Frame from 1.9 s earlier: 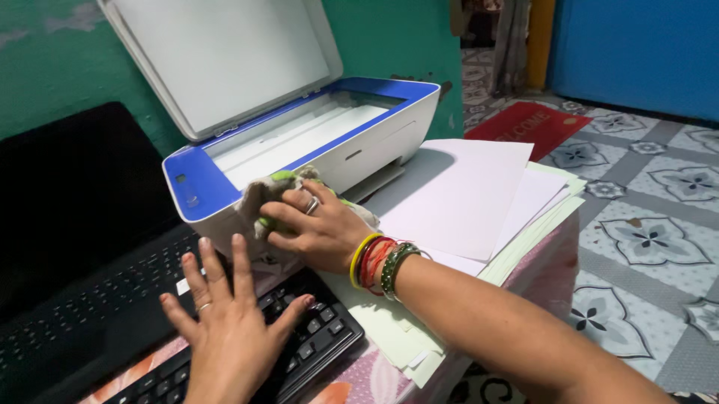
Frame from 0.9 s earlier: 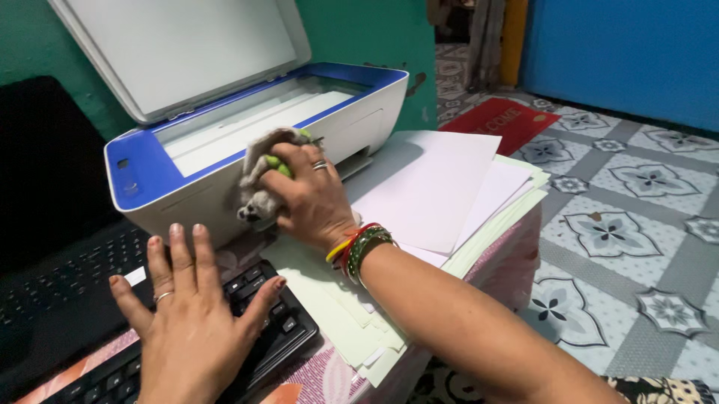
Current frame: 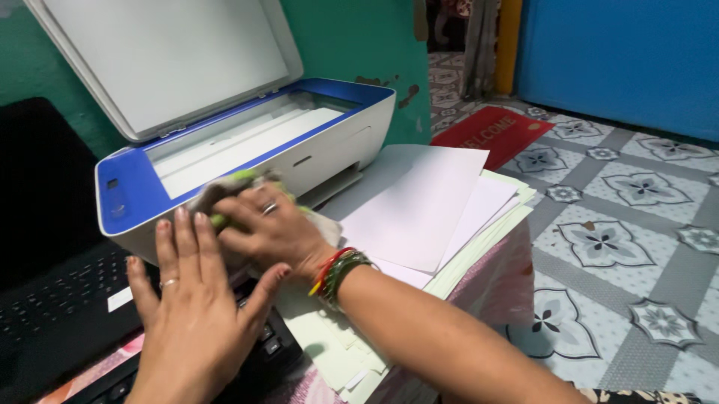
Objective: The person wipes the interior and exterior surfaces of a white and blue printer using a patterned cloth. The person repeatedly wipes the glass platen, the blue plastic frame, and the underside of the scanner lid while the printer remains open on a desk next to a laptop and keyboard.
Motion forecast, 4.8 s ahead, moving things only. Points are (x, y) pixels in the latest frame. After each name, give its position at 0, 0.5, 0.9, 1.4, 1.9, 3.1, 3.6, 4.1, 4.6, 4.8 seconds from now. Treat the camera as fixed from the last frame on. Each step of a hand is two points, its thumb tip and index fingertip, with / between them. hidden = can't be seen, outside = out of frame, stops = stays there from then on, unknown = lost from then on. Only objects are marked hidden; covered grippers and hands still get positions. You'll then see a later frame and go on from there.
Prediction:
grey and green patterned cloth: (234, 196) (263, 176) (273, 176) (232, 201) (274, 186) (230, 150) (180, 162) (210, 144) (188, 147) (215, 144)
left hand: (279, 274)/(194, 215) (282, 250)/(204, 209) (288, 269)/(202, 216) (267, 279)/(169, 211) (261, 284)/(167, 214) (229, 269)/(141, 223) (220, 271)/(140, 225) (231, 255)/(116, 230) (179, 249)/(117, 224) (172, 214)/(117, 190)
right hand: (235, 240)/(227, 230) (279, 206)/(265, 184) (292, 197)/(278, 178) (236, 246)/(232, 229) (290, 208)/(276, 191) (154, 206)/(197, 178) (164, 184)/(196, 170) (205, 137)/(216, 135) (145, 183)/(140, 157) (230, 140)/(232, 137)

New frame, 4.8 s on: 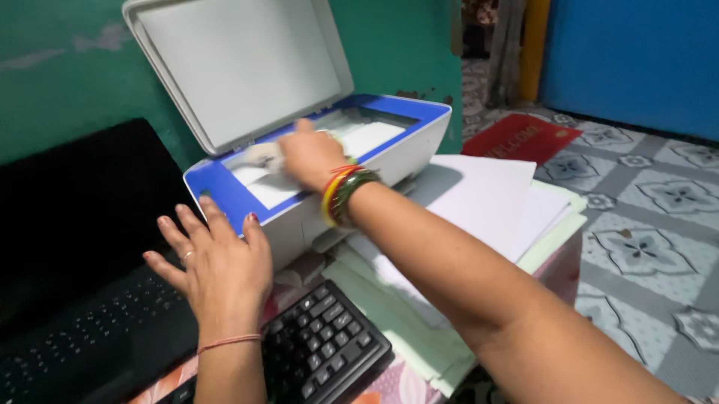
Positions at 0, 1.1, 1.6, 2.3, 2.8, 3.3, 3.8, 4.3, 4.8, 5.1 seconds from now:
grey and green patterned cloth: (273, 157) (299, 146) (357, 106) (333, 115) (236, 170) (345, 112) (263, 153) (249, 173) (319, 122) (224, 168)
left hand: (249, 222)/(199, 201) (243, 189)/(201, 173) (256, 190)/(196, 180) (251, 196)/(190, 185) (218, 201)/(184, 195) (236, 212)/(195, 196) (182, 178)/(139, 164) (191, 186)/(161, 176) (180, 186)/(164, 187) (169, 177)/(163, 183)
right hand: (287, 153)/(287, 150) (265, 172)/(269, 162) (350, 125)/(353, 122) (331, 133)/(339, 129) (232, 202)/(234, 195) (343, 136)/(346, 131) (261, 170)/(264, 171) (229, 202)/(235, 200) (318, 145)/(323, 141) (231, 202)/(228, 197)

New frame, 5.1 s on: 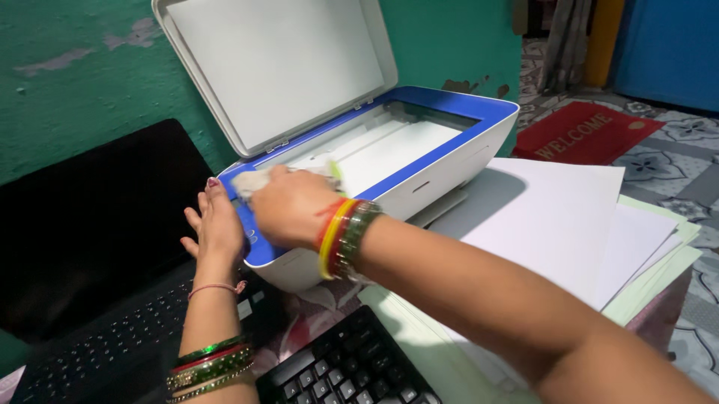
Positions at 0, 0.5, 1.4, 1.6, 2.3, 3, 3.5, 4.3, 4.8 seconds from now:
grey and green patterned cloth: (267, 177) (390, 108) (389, 101) (427, 101) (383, 91) (261, 166) (412, 111) (449, 100) (200, 171)
left hand: (214, 183)/(209, 185) (243, 189)/(214, 184) (263, 195)/(229, 191) (267, 196)/(223, 189) (264, 194)/(227, 194) (240, 189)/(211, 189) (246, 191)/(208, 185) (240, 190)/(210, 188) (206, 192)/(184, 196)
right hand: (272, 216)/(270, 208) (403, 124)/(404, 120) (392, 117)/(405, 107) (365, 136)/(370, 124) (386, 104)/(399, 92) (275, 175)/(281, 172) (386, 132)/(392, 128) (442, 124)/(444, 118) (240, 171)/(218, 154)

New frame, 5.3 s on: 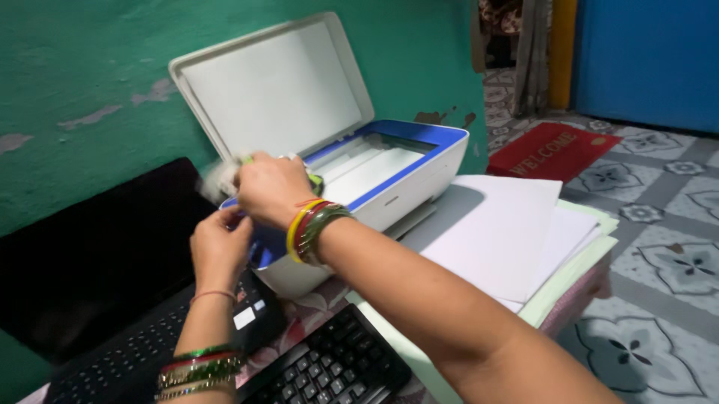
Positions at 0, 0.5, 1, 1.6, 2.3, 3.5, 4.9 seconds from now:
grey and green patterned cloth: (242, 174) (306, 169) (290, 199) (221, 208) (216, 197) (246, 207) (363, 123)
left hand: (248, 220)/(240, 211) (230, 217)/(227, 213) (198, 230)/(248, 210) (168, 218)/(240, 194) (173, 225)/(226, 217) (224, 205)/(216, 209) (250, 186)/(232, 184)
right hand: (246, 195)/(244, 190) (312, 180)/(321, 177) (223, 224)/(251, 212) (240, 234)/(232, 222) (231, 228)/(243, 217) (258, 227)/(251, 224) (373, 133)/(388, 132)

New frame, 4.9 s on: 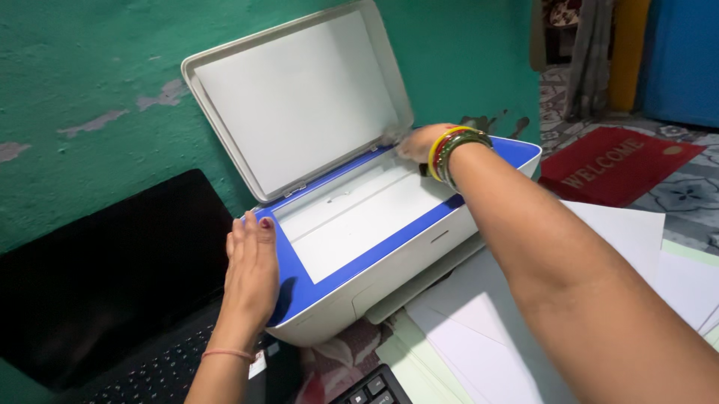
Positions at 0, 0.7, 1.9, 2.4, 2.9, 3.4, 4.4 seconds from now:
grey and green patterned cloth: (402, 141) (282, 201) (408, 141) (335, 200) (444, 151) (366, 229) (418, 216)
left hand: (265, 224)/(246, 214) (249, 224)/(230, 230) (261, 225)/(245, 239) (240, 223)/(243, 223) (233, 224)/(246, 229) (207, 264)/(239, 237) (243, 263)/(255, 257)
right hand: (414, 154)/(431, 153) (293, 212)/(301, 206) (427, 150)/(435, 146) (297, 229)/(309, 227) (459, 172)/(469, 168) (374, 340)/(334, 271) (432, 268)/(396, 227)

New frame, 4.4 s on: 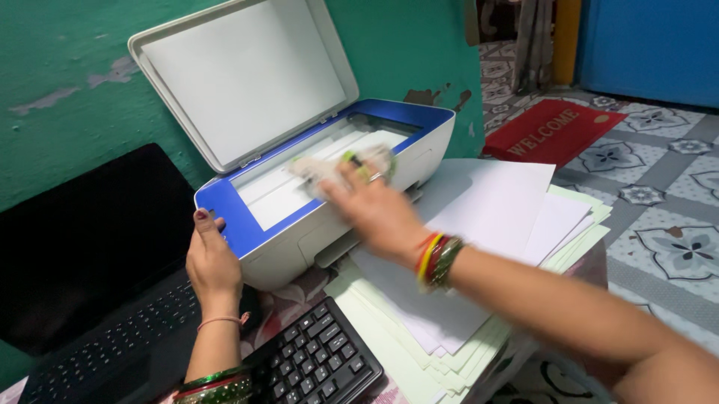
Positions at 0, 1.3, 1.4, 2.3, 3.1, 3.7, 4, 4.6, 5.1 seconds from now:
grey and green patterned cloth: (343, 171) (289, 203) (325, 179) (309, 191) (256, 188) (299, 151) (305, 169) (306, 151) (245, 193)
left hand: (197, 212)/(212, 214) (229, 245)/(179, 220) (230, 244)/(183, 222) (216, 242)/(192, 237) (207, 264)/(167, 248) (221, 275)/(180, 261) (224, 279)/(184, 260) (226, 280)/(169, 261) (230, 284)/(172, 265)
right hand: (358, 213)/(324, 180) (305, 249)/(267, 225) (349, 225)/(309, 198) (310, 242)/(285, 210) (254, 217)/(257, 199) (300, 168)/(304, 161) (284, 193)/(292, 190) (311, 165)/(323, 162) (232, 222)/(244, 220)

